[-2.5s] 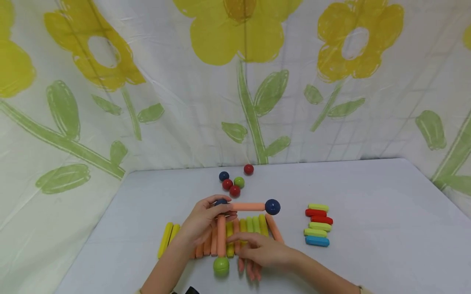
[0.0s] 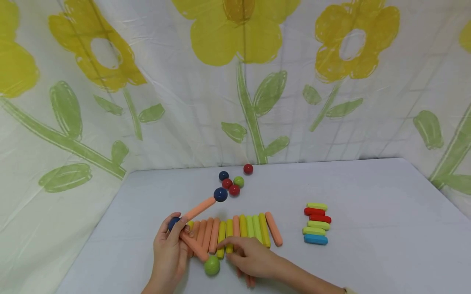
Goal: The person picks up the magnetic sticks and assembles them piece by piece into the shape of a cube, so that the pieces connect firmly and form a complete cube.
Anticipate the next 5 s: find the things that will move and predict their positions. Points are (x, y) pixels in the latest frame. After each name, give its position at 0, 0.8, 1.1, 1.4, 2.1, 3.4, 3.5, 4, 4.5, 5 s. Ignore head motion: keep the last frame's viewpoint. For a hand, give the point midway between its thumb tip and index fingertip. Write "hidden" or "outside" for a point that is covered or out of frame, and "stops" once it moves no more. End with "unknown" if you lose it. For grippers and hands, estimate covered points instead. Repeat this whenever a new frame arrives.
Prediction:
magnetic stick and ball assembly: (195, 226) (224, 220) (236, 217) (245, 221) (238, 229) (237, 228) (236, 230) (228, 238) (229, 245) (235, 243)
long peach magnetic stick: (274, 229) (274, 229) (274, 229) (274, 229) (274, 229) (273, 200) (272, 200) (257, 205) (257, 217) (252, 210)
left hand: (180, 213) (210, 206) (229, 205) (244, 211) (237, 209) (237, 212) (237, 212) (232, 202) (238, 209) (234, 207)
right hand: (217, 254) (251, 199) (262, 193) (266, 191) (272, 215) (270, 203) (268, 203) (257, 206) (252, 215) unknown

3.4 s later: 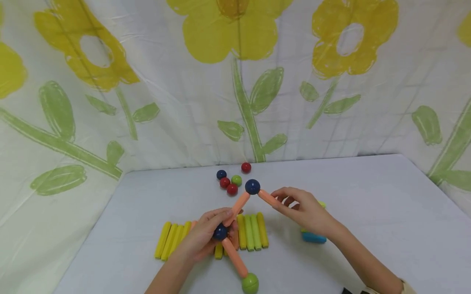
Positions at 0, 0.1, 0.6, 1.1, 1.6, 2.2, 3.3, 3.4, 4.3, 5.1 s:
magnetic stick and ball assembly: (234, 229) (233, 230) (225, 239) (226, 246) (232, 244) (237, 242) (237, 243) (237, 244) (221, 248) (222, 247)
long peach magnetic stick: (271, 200) (269, 200) (254, 206) (254, 217) (249, 210) (246, 216) (246, 219) (246, 219) (223, 221) (225, 222)
left hand: (234, 213) (234, 212) (229, 202) (235, 210) (231, 207) (227, 213) (226, 216) (226, 216) (205, 221) (207, 220)
right hand: (267, 203) (266, 202) (254, 206) (250, 215) unknown

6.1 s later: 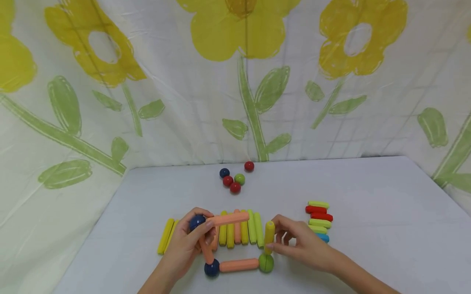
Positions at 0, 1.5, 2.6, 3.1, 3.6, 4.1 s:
long yellow magnetic stick: (269, 238) (264, 232) stops
red magnetic ball: (249, 167) (249, 167) (251, 170) (254, 179) (262, 204) (265, 208)
right hand: (264, 240) (253, 171) (245, 171) (247, 180) (255, 203) (257, 207)

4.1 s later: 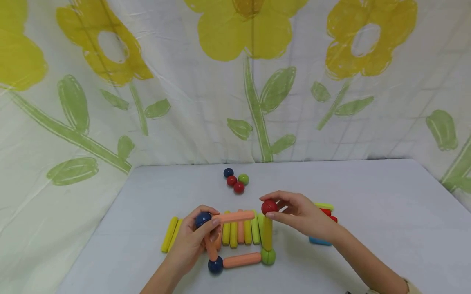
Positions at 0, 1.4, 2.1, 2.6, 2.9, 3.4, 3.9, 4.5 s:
magnetic stick and ball assembly: (237, 239) (240, 239) (241, 239) (243, 243) (245, 243) (257, 242) (274, 240) (277, 240)
long peach magnetic stick: (234, 216) (239, 216) (240, 217) (243, 218) (245, 218) (256, 214) (270, 210) (274, 210)
long yellow magnetic stick: (268, 234) (269, 237) (269, 238) (271, 244) (272, 244) (285, 240) (299, 236) (303, 237)
red magnetic ball: (269, 208) (268, 213) (268, 213) (271, 217) (272, 216) (281, 211) (293, 208) (297, 209)
long lime magnetic stick: (261, 229) (261, 229) (262, 227) (263, 226) (268, 219) (293, 211) (301, 202) (303, 211)
short red magnetic stick: (325, 212) (325, 212) (325, 212) (325, 212) (325, 212) (325, 212) (325, 212) (318, 205)
left hand: (216, 216) (222, 215) (222, 215) (225, 215) (228, 214) (242, 210) (256, 208) (260, 207)
right hand: (261, 207) (271, 229) (263, 249) (266, 245) (270, 239) (290, 232) (302, 217) (301, 213)

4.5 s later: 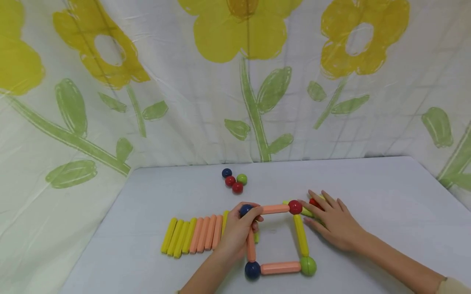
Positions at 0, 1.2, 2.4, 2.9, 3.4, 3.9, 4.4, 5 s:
magnetic stick and ball assembly: (275, 238) (295, 218) (292, 216) stops
long peach magnetic stick: (272, 209) (293, 195) (287, 194) stops
long yellow magnetic stick: (301, 235) (319, 218) (313, 214) stops
red magnetic ball: (295, 207) (312, 197) (307, 193) stops
long lime magnetic stick: (301, 210) (317, 188) (317, 189) (319, 185) (324, 175) (326, 172) (323, 181) (313, 193)
short lime magnetic stick: hidden hidden (333, 195) (335, 194) (333, 193) (330, 193) (299, 192) (281, 194)
short red magnetic stick: (315, 203) (335, 186) hidden hidden hidden (341, 187) stops
left hand: (258, 206) (281, 192) (277, 216) (273, 241) (271, 241) (276, 226) (288, 201) (279, 194)
right hand: (299, 212) (320, 192) (321, 195) (322, 191) (326, 182) (323, 180) (310, 186) (302, 195)

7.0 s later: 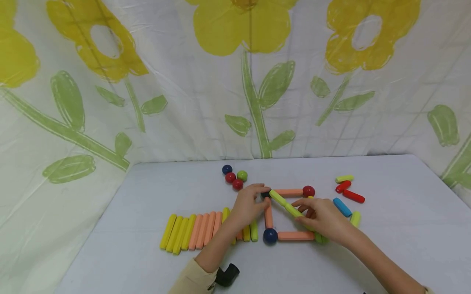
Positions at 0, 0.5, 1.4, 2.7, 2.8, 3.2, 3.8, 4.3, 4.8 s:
long lime magnetic stick: (254, 229) (254, 229) (254, 229) (254, 229) (254, 229) (254, 229) (255, 219) (268, 213) (273, 212)
left hand: (267, 195) (266, 194) (262, 190) (251, 191) (250, 194) (255, 216) (256, 220) (267, 213) (273, 210)
right hand: (290, 216) (290, 216) (277, 202) (286, 204) (289, 205) (294, 207) (294, 210) (276, 208) (270, 205)

